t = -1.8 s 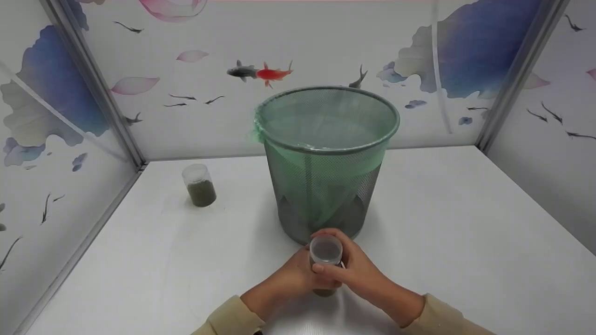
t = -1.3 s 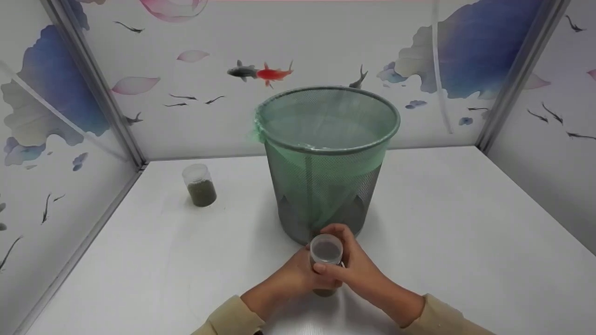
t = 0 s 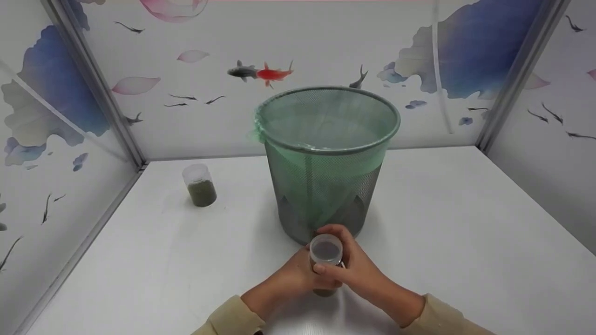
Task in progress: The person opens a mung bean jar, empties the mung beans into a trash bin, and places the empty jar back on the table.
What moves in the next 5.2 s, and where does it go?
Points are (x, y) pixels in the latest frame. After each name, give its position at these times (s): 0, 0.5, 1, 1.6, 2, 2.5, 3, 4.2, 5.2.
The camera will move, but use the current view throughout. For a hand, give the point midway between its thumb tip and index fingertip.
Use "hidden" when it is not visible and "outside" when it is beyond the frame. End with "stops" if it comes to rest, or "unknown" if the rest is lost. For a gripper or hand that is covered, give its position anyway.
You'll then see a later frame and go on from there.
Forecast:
translucent plastic jar lid: (326, 249) (327, 249) (327, 247) (334, 235) (363, 219) (414, 252) (458, 254) (463, 252) hidden
right hand: (320, 246) (323, 247) (323, 245) (332, 231) (356, 220) (410, 253) (458, 256) (461, 236) (365, 145)

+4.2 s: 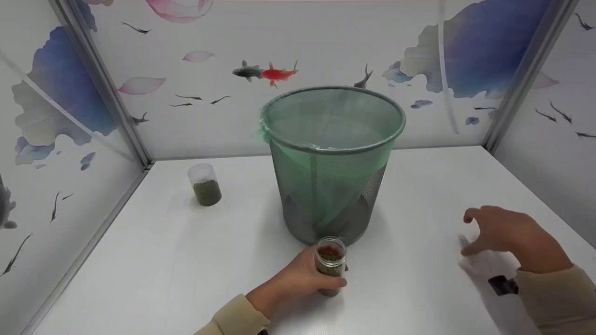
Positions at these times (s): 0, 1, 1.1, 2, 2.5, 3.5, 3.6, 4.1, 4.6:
clear glass mung bean jar: (330, 267) (329, 267) (330, 266) (294, 229) (241, 163) (246, 88) (251, 86) (257, 89) (259, 96)
left hand: (349, 270) (349, 270) (349, 270) (313, 225) (262, 148) (264, 86) (268, 85) (277, 94) (275, 98)
right hand: (467, 237) (370, 145) stops

